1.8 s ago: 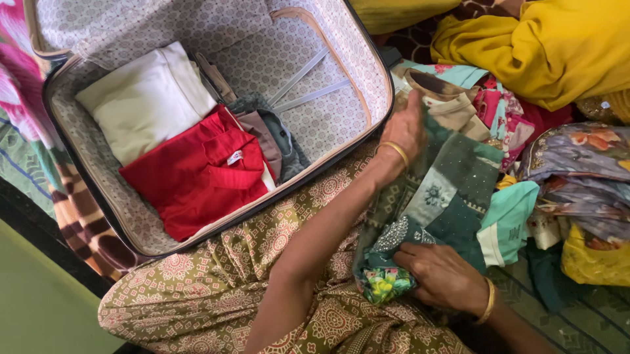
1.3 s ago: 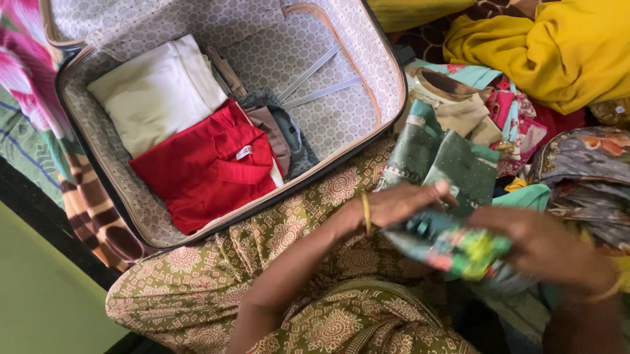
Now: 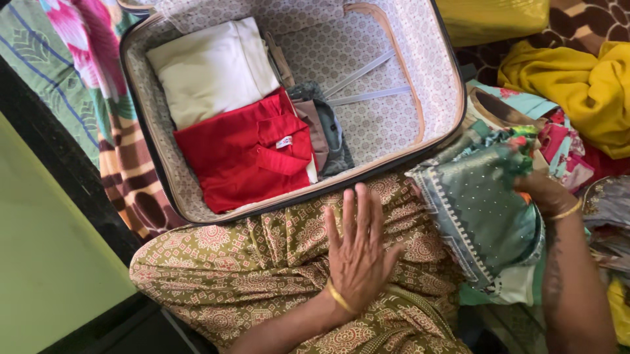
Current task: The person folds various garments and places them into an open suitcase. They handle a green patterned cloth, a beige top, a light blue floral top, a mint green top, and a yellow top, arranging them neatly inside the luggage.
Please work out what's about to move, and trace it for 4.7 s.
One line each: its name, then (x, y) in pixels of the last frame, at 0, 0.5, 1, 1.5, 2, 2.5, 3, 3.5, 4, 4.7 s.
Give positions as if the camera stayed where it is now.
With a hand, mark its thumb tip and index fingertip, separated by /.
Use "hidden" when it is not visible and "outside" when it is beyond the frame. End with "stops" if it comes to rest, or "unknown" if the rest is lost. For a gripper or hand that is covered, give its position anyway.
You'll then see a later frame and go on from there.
green patterned cloth: (480, 206) (489, 211) (478, 200) (455, 207) (490, 89) (348, 123) (344, 103) (359, 87) (348, 16) (339, 44)
left hand: (406, 244)/(370, 194) (395, 277)/(388, 221) (449, 260)/(419, 169) (427, 228)/(425, 184) (380, 166)/(359, 104) (262, 131)/(313, 124) (312, 135)/(309, 121) (349, 145)/(317, 111) (334, 137)/(331, 130) (327, 78)/(327, 88)
right hand: (514, 180)/(497, 172) (525, 193)/(523, 171) (517, 198)/(516, 198) (509, 217)/(489, 204) (504, 146)/(521, 128) (349, 134)/(328, 124) (333, 219)/(326, 191) (380, 106)/(374, 96) (358, 28)/(365, 9) (358, 47)/(360, 23)

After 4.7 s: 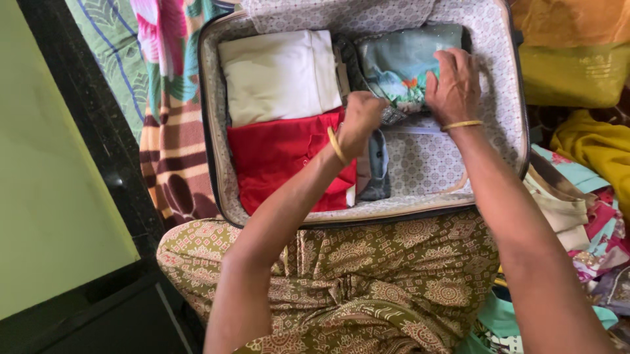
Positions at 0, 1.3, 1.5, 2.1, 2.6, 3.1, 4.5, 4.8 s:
left hand: (384, 102)/(380, 111) (375, 82)/(374, 89) (378, 86)/(377, 84) (383, 82)/(376, 80) (366, 86)/(366, 85) (390, 91)/(393, 60) (381, 71)/(388, 63) (394, 72)/(402, 68)
right hand: (423, 78)/(433, 55) (424, 65)/(422, 56) (427, 71)/(426, 64) (414, 78)/(410, 35) (443, 74)/(472, 43) (424, 72)/(458, 46) (452, 69)/(443, 72) (448, 48)/(424, 77)

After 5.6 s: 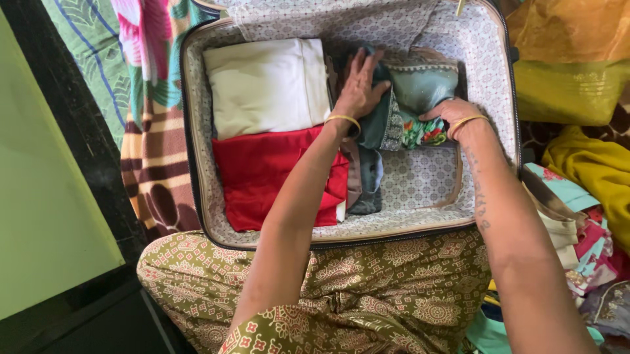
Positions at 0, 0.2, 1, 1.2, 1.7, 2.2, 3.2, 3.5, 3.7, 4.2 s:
green patterned cloth: (408, 103) (409, 106) (406, 108) (405, 108) (409, 104) (410, 108) (399, 96) stops
left hand: (388, 81)/(378, 49) (385, 57)/(366, 40) (361, 98)/(352, 82) (348, 97)/(350, 88) (384, 56)/(385, 43) (402, 115)/(398, 60) (406, 102)/(398, 68) (402, 135)/(395, 71) (384, 156)/(390, 88) (391, 139)/(391, 80)
right hand: (422, 114)/(421, 108) (421, 117)/(421, 111) (424, 118)/(426, 110) (423, 119)/(426, 108) (424, 117)/(425, 112) (424, 120)/(424, 113) (401, 118)/(414, 76) (400, 118)/(417, 76) (401, 119)/(418, 77) (430, 122)/(414, 83)

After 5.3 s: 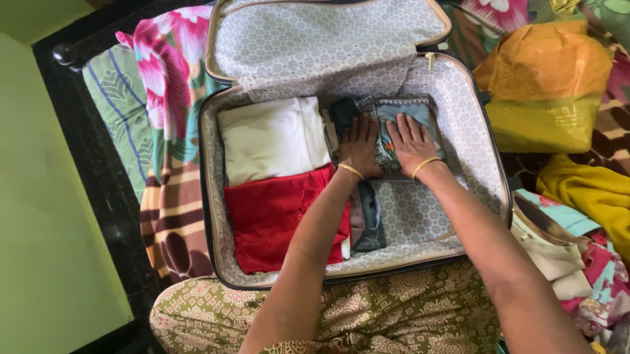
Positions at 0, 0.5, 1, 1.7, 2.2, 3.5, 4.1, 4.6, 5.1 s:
green patterned cloth: (386, 136) (386, 134) (381, 133) (377, 129) (378, 135) (399, 144) stops
beige top: (547, 251) (547, 251) (547, 251) (547, 251) (547, 251) (547, 251) (547, 251) (531, 261) (528, 254)
left hand: (379, 170)/(373, 117) (381, 170)/(374, 117) (374, 168)/(372, 120) (373, 145)/(370, 122) (375, 165)/(378, 138) (437, 236)/(440, 222) (493, 273)/(516, 258) (540, 315)/(528, 270) (523, 295)/(518, 260)
right hand: (402, 154)/(389, 120) (400, 143)/(392, 120) (401, 152)/(388, 120) (397, 142)/(387, 118) (416, 155)/(408, 119) (604, 262)/(601, 245) (568, 278)/(583, 270) (569, 302)/(585, 298) (556, 304)/(568, 299)

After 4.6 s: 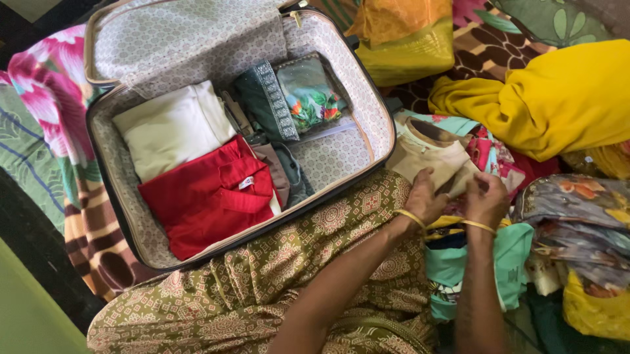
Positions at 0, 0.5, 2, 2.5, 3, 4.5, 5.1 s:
beige top: (433, 159) (435, 158) (459, 162) (452, 173) (415, 189) (412, 187) (443, 206)
left hand: (446, 195)/(430, 165) (440, 191)/(426, 164) (455, 188)/(460, 183) (432, 151)/(451, 152) (374, 159)/(390, 156) (392, 165)/(408, 166) (426, 160)/(443, 167)
right hand: (470, 180)/(480, 173) (464, 188)/(474, 182) (466, 166)/(487, 152) (455, 198)/(480, 180) (400, 232)/(409, 222) (361, 230)/(392, 192) (455, 205)/(459, 185)

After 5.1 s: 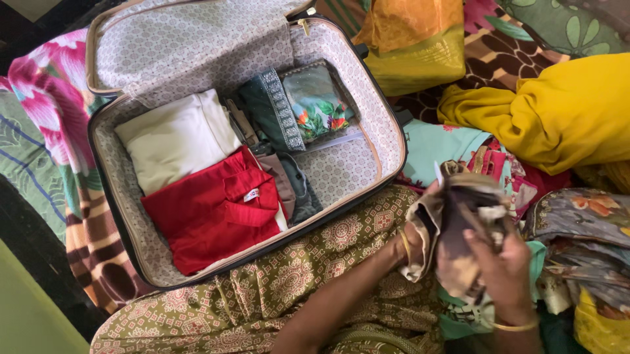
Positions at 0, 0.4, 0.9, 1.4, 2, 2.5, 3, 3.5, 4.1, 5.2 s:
beige top: (458, 231) (450, 229) (440, 231) (459, 243) (405, 239) (400, 244) (395, 251) (395, 256) (394, 262) (384, 245)
left hand: (442, 182)/(459, 190) (438, 187)/(458, 193) (433, 208)/(450, 214) (488, 282)/(466, 247) (380, 213)/(372, 192) (418, 210)/(417, 179) (398, 233)/(411, 230) (402, 236)/(406, 223) (414, 253)/(428, 235) (394, 238)/(406, 224)
right hand: (472, 232)/(477, 211) (478, 243)/(497, 215) (429, 252)/(457, 230) (468, 270)/(476, 249) (434, 231)/(429, 208) (462, 185)/(466, 161) (448, 216)/(431, 210) (423, 182)/(422, 171) (441, 178)/(436, 171) (430, 205)/(429, 190)

